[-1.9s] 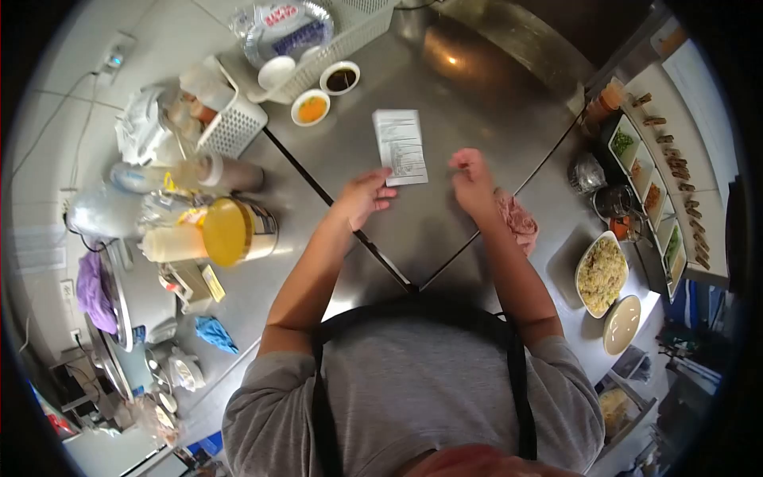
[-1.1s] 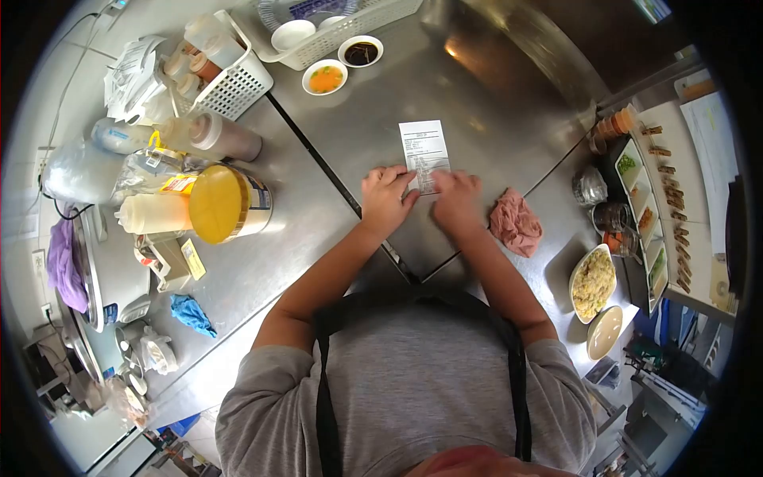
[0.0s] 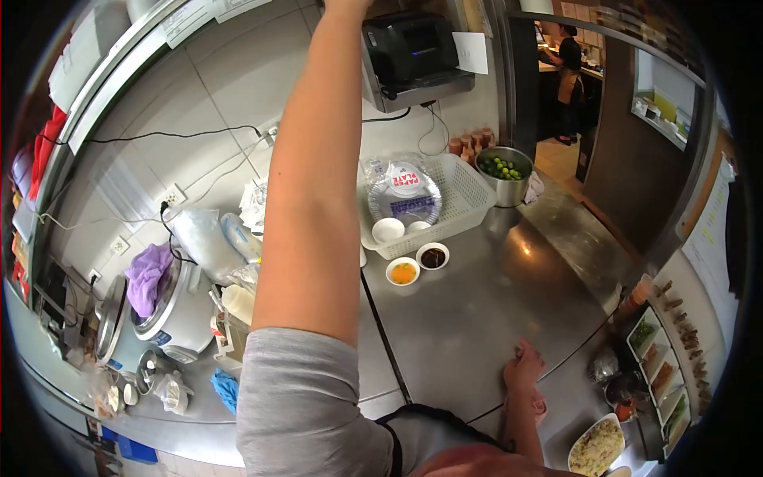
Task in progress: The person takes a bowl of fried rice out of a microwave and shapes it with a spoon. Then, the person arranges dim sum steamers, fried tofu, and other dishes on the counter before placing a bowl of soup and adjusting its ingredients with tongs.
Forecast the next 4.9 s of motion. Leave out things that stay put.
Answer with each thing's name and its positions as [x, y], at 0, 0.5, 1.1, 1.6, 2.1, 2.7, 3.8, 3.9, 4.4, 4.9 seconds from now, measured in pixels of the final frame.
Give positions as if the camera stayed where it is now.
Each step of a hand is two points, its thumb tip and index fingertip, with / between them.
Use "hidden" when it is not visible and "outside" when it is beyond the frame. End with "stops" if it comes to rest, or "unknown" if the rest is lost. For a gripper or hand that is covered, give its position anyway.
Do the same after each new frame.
round white bowl of fried rice: hidden hidden hidden hidden hidden hidden hidden hidden [42, 368] [48, 344]
left hand: outside [457, 215]/[449, 183] [412, 389]/[416, 369] [354, 439]/[349, 421] outside outside [85, 449]/[85, 445] unknown
right hand: [517, 363]/[522, 345] [518, 361]/[520, 349] [514, 394]/[520, 388] [509, 369]/[505, 366] [194, 467]/[192, 462] [127, 443]/[126, 441] [59, 372]/[55, 364] [59, 370]/[56, 361] [57, 377]/[57, 370] [58, 377]/[58, 372]

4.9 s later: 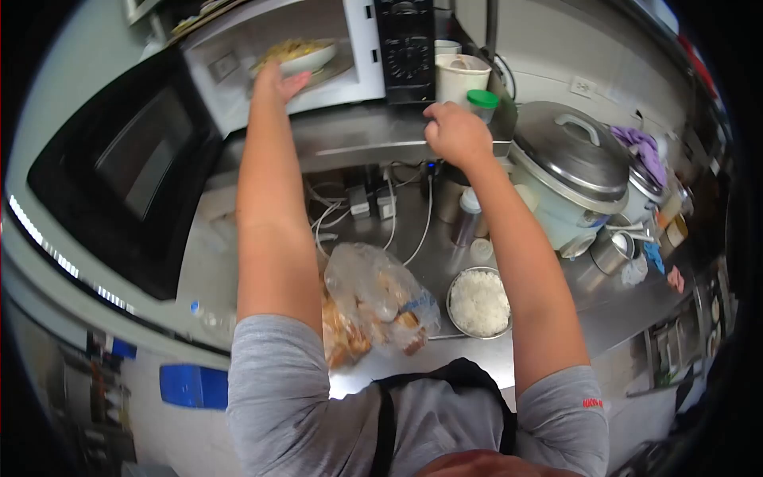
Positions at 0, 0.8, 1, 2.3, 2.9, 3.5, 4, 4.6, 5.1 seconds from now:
round white bowl of fried rice: [296, 58] [270, 63] [273, 102] [548, 367] [635, 347] [645, 272] [640, 251] [640, 251] [629, 259]
white plastic rice spoon: [602, 221] [602, 221] [602, 221] [602, 221] [602, 221] [605, 203] [630, 175] [649, 233] [646, 256]
left hand: [278, 61]/[288, 69] [237, 90]/[250, 91] [224, 145]/[242, 138] [365, 65]/[339, 58] [524, 159]/[522, 144] [609, 203]/[606, 199] [634, 179]/[633, 168] [649, 265]/[652, 250] [628, 271]/[622, 268]
right hand: [436, 123]/[432, 115] [437, 128]/[435, 117] [424, 110]/[419, 109] [526, 409]/[543, 396] [625, 384]/[625, 370] [645, 297]/[640, 292] [656, 267]/[655, 273] [656, 234]/[648, 240] [656, 260]/[650, 253]

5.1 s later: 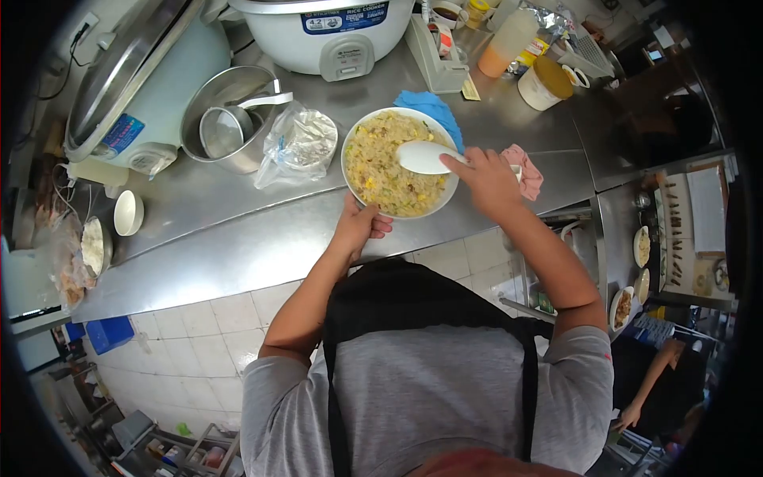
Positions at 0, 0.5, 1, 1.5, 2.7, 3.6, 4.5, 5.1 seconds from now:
white plastic rice spoon: [444, 161] [443, 161] [444, 144] [416, 139] [393, 134] [404, 115] [427, 161] [431, 180]
left hand: [375, 203]/[367, 193] [375, 202]/[366, 191] [374, 204]/[366, 190] [369, 202]/[361, 185] [370, 205]/[351, 183] [362, 191]/[364, 176] [363, 189]/[355, 166] [369, 203]/[361, 176]
right hand: [471, 176]/[445, 160] [471, 184]/[455, 162] [455, 164]/[449, 140] [444, 161]/[428, 139] [434, 128]/[404, 123] [430, 118]/[408, 108] [471, 165]/[446, 154] [470, 192]/[447, 177]

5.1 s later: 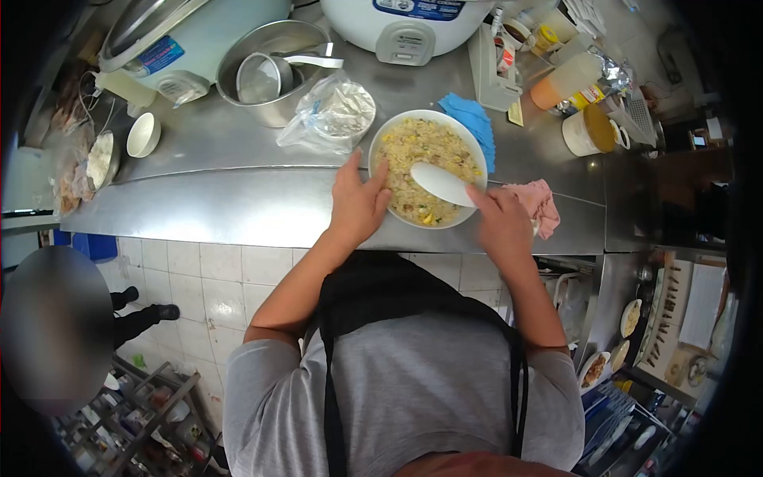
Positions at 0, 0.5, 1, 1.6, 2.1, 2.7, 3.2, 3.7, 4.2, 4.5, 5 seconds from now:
round white bowl of fried rice: [427, 169] [411, 167] [427, 167] [484, 202] [545, 191] [566, 186] stops
white plastic rice spoon: [453, 188] [346, 34] [303, 47] stops
pink cloth: [536, 206] [536, 206] [536, 206] [530, 142] [568, 248] [565, 208] [517, 155] [525, 157] [537, 152] [515, 115] [538, 173]
light brown bamboo steamer of dark-wrapped dumplings: hidden hidden hidden [309, 215] [309, 215] [309, 215] [309, 215] [309, 215] [309, 215] [492, 162] [502, 172]
round white plate: hidden [443, 175] [443, 175] [443, 175] [443, 175] [443, 175] [443, 175] [443, 175] [443, 175] [445, 177] [461, 184]
left hand: [386, 192]/[387, 163] [356, 193]/[343, 151] [365, 159]/[365, 147] [441, 174]/[440, 171] [528, 199]/[519, 194] [510, 263]/[505, 271] [380, 264]/[382, 257] [399, 225]/[393, 213] [416, 120]/[408, 109] [427, 125]/[425, 121] [436, 155]/[420, 145]
right hand: [489, 213]/[472, 191] [361, 42]/[337, 17] [514, 154]/[519, 134] [499, 139]/[495, 138] [571, 225]/[560, 216] [550, 193]/[543, 178] [497, 158]/[498, 144] [507, 146]/[505, 143] [495, 108]/[487, 106] [440, 118]/[432, 113] [513, 169]/[509, 164]

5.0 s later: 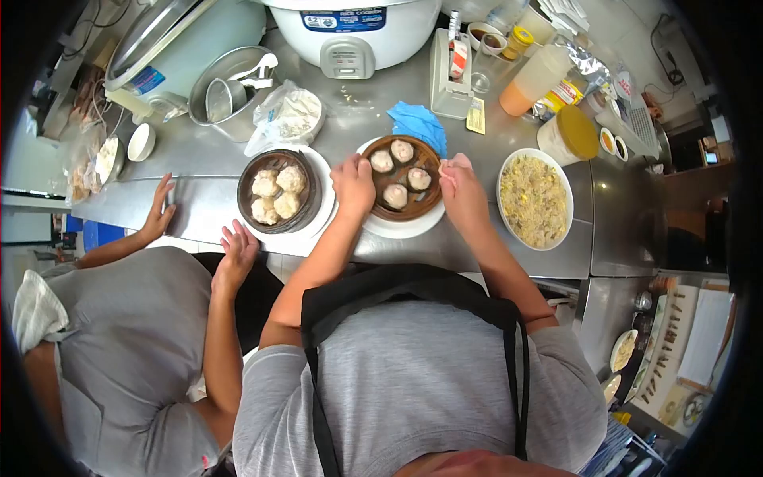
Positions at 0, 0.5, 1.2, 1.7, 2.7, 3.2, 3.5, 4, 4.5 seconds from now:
pink cloth: [448, 174] [435, 140] [403, 234] [395, 218] [380, 193] [379, 182] [379, 177] [377, 170] [364, 182]
light brown bamboo steamer of dark-wrapped dumplings: [401, 175] [423, 186] [446, 181] stops
dark bamboo steamer of pale dumplings: [278, 191] [278, 191] [278, 191] [310, 171] [314, 170] [323, 170] [331, 176] [329, 181] [322, 176]
round white plate: [399, 194] [415, 199] [440, 187] stops
round white plate: [290, 197] [290, 197] [290, 197] [318, 184] [316, 187] [333, 185] [340, 194] [342, 200] [338, 189]
left hand: [369, 164]/[358, 156] [419, 149]/[423, 140] [385, 144]/[372, 123] [289, 140]/[295, 134] [293, 138]/[299, 128] [281, 169]/[278, 158] [274, 174]/[271, 169] [286, 163]/[293, 155] [275, 172]/[276, 164]
right hand: [446, 175]/[445, 170] [438, 143]/[437, 143] [395, 210]/[392, 213] [308, 131]/[309, 131] [337, 132]/[339, 134] [351, 189]/[348, 188] [368, 174]/[366, 173] [358, 182]/[355, 179] [345, 230]/[343, 226]

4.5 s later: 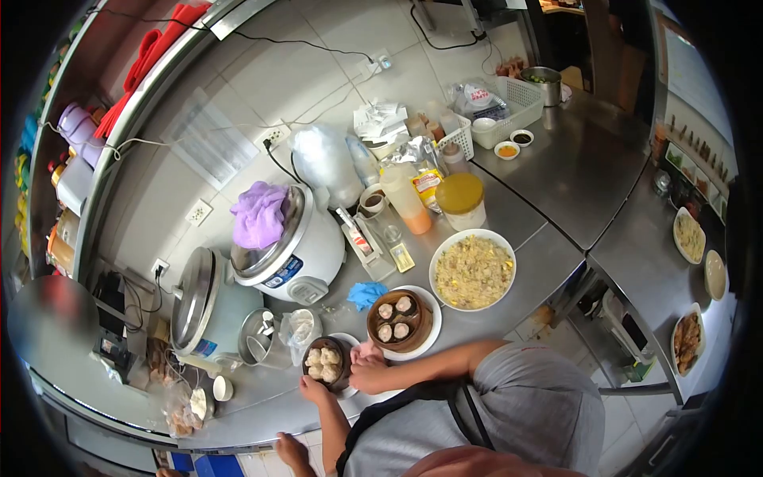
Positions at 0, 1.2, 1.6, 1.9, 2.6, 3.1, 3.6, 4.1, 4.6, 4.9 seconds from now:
light brown bamboo steamer of dark-wrapped dumplings: [398, 321] [398, 321] [398, 321] [398, 321] [398, 321] [398, 321] [395, 319] [398, 318] [550, 164] [601, 127]
dark bamboo steamer of pale dumplings: [325, 364] [331, 362] [330, 360] [325, 369] [291, 369] [302, 367] [316, 388] [292, 367] [352, 311] [394, 268]
round white plate: [407, 324] [407, 324] [407, 324] [407, 324] [407, 324] [407, 324] [404, 323] [400, 329] [546, 177] [599, 137]
round white plate: [336, 366] [342, 366] [339, 367] [337, 376] [305, 372] [318, 369] [331, 389] [304, 371] [364, 317] [405, 278]
left hand: [304, 375]/[305, 370] [301, 378]/[314, 378] [301, 372]/[318, 364] [299, 386]/[312, 377] [275, 385]/[283, 375] [290, 385]/[295, 373] [303, 410]/[307, 397] [274, 388]/[283, 375] unknown
right hand: [357, 387]/[357, 386] [356, 369]/[360, 360] [359, 365]/[359, 352] [350, 365]/[348, 354] [349, 354]/[344, 343] [462, 324]/[462, 325] [427, 326]/[430, 320] [432, 331]/[431, 311] [575, 186]/[570, 172] [613, 148]/[619, 147]

